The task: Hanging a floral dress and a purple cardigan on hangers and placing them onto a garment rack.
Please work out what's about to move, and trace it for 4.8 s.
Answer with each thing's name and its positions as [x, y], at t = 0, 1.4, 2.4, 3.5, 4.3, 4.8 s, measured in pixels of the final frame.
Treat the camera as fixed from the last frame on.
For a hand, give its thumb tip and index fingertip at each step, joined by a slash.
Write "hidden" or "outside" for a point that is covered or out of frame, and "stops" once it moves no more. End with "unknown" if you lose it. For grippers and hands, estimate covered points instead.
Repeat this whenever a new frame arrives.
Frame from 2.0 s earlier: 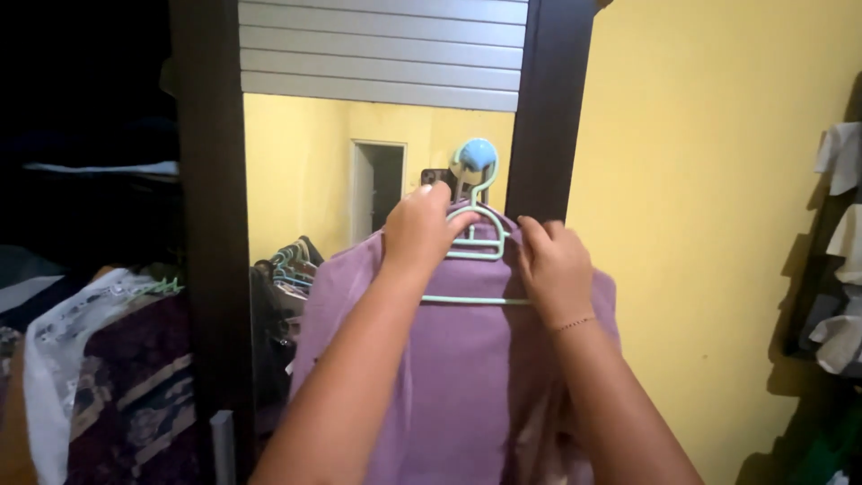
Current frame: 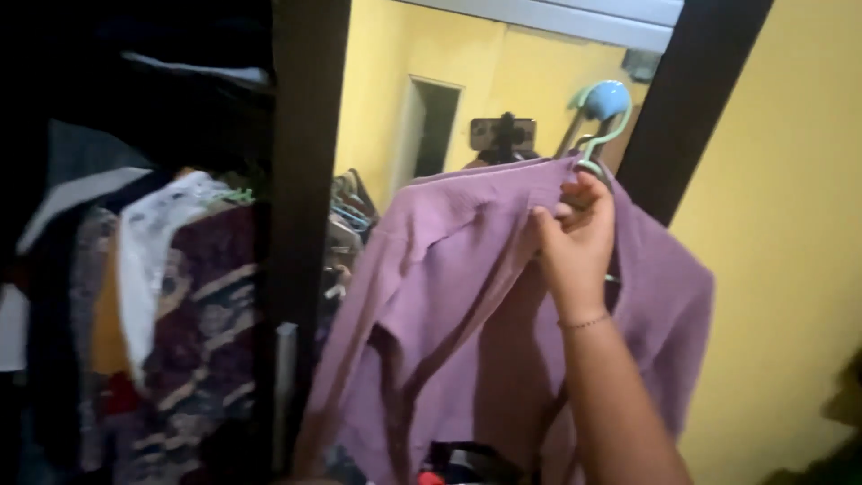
purple cardigan: [512, 330] [504, 358] [503, 362] [505, 378] [509, 370] [505, 379]
mint green plastic hanger: [590, 172] [622, 251] stops
left hand: [573, 432]/[584, 345] [397, 190]/[397, 187] [360, 202]/[361, 198] [408, 267]/[393, 220] [384, 428]/[362, 393] [496, 417]/[481, 377]
right hand: [536, 210]/[573, 177] [650, 218]/[651, 224] [706, 267]/[690, 277] [672, 314]/[703, 286] outside unknown

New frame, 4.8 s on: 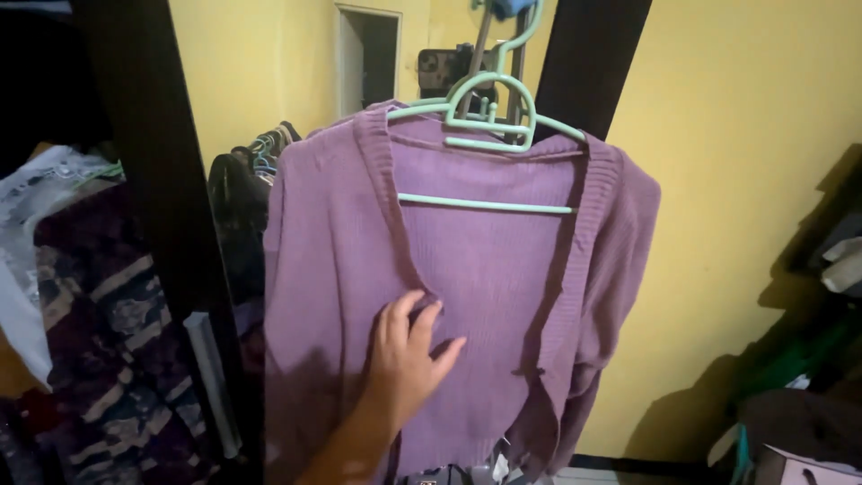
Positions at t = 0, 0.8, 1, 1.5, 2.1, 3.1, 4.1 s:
purple cardigan: [458, 299] [454, 294] [455, 297] [438, 287] [430, 277] [446, 297] [455, 278]
left hand: [454, 335]/[434, 300] [422, 316]/[416, 308] [426, 326]/[421, 320] [422, 321]/[412, 310] [426, 313]/[418, 299] [391, 178]/[389, 164] [444, 343]/[434, 314]

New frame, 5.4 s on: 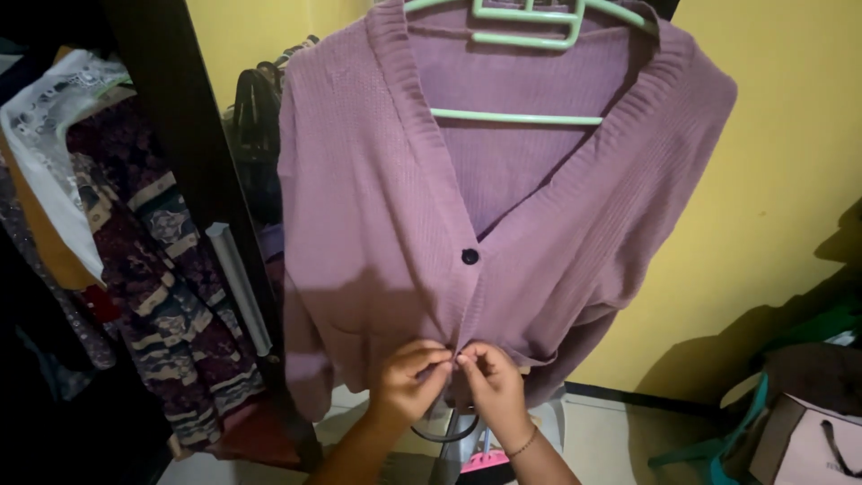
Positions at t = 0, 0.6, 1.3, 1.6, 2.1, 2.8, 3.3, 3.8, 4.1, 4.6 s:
purple cardigan: [471, 229] [465, 225] [462, 215] [456, 202] [442, 209] [420, 221] [432, 223] [431, 238] [439, 236] [452, 256]
left hand: [447, 365]/[448, 356] [446, 353]/[442, 349] [429, 372]/[424, 351] [407, 382]/[400, 369] [408, 428]/[397, 419] outside/[381, 475] [388, 482]/[386, 470] [282, 353]/[292, 350] [260, 288]/[280, 293] [206, 289]/[202, 250]
right hand: [462, 359]/[460, 360] [457, 353]/[456, 350] [449, 389]/[454, 372] [446, 389]/[453, 370] [427, 425]/[432, 421] [401, 471]/[402, 465] [408, 471]/[406, 466] [537, 366]/[526, 360] [585, 311]/[567, 305] [719, 316]/[701, 297]

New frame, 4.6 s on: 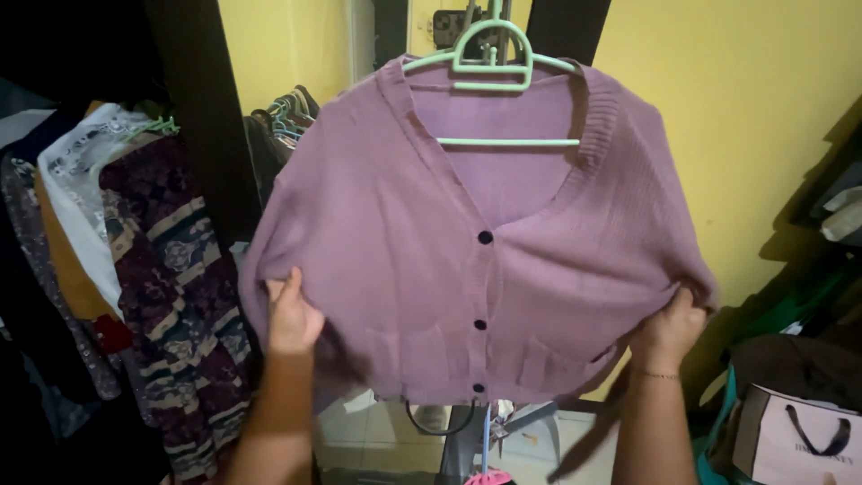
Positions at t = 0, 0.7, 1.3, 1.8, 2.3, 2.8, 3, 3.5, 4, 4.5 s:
purple cardigan: [478, 240] [452, 241] [454, 256] [455, 231] [458, 232] [469, 241] [471, 237] [464, 239] [476, 221] [469, 217]
left hand: [290, 267]/[281, 240] [346, 310]/[339, 306] [359, 94]/[356, 72] [366, 58]/[359, 64] [320, 98]/[332, 91] [320, 117]/[316, 105] [317, 138]/[311, 123] [321, 262]/[317, 251] [334, 412]/[334, 408] [339, 467]/[346, 450]
right hand: [683, 281]/[670, 269] [580, 324]/[574, 328] [594, 131]/[611, 108] [594, 56]/[598, 62] [631, 134]/[644, 117] [649, 124]/[637, 133] [662, 128]/[645, 139] [620, 248]/[626, 241] [596, 377]/[614, 352] [542, 451]/[575, 429]

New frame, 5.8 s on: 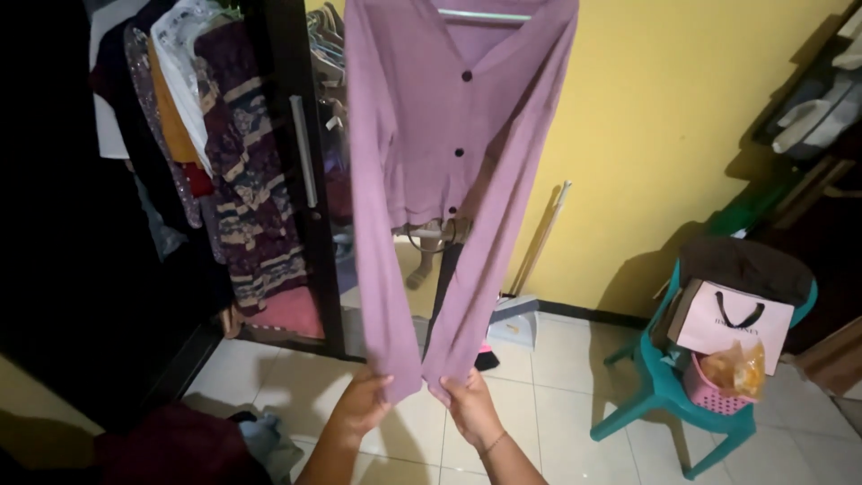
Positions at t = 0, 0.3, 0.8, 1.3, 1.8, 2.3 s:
purple cardigan: [458, 115] [458, 120] [460, 128] [460, 128] [471, 107] [415, 109]
mint green plastic hanger: [482, 16] [482, 16] [482, 16] [482, 16] outside outside
left hand: [391, 379]/[398, 357] [403, 377]/[411, 361] [424, 277]/[431, 262] [472, 29]/[472, 11] outside outside
right hand: [445, 376]/[441, 358] [432, 386]/[428, 371] [444, 282]/[437, 276] [496, 42]/[491, 32] outside outside

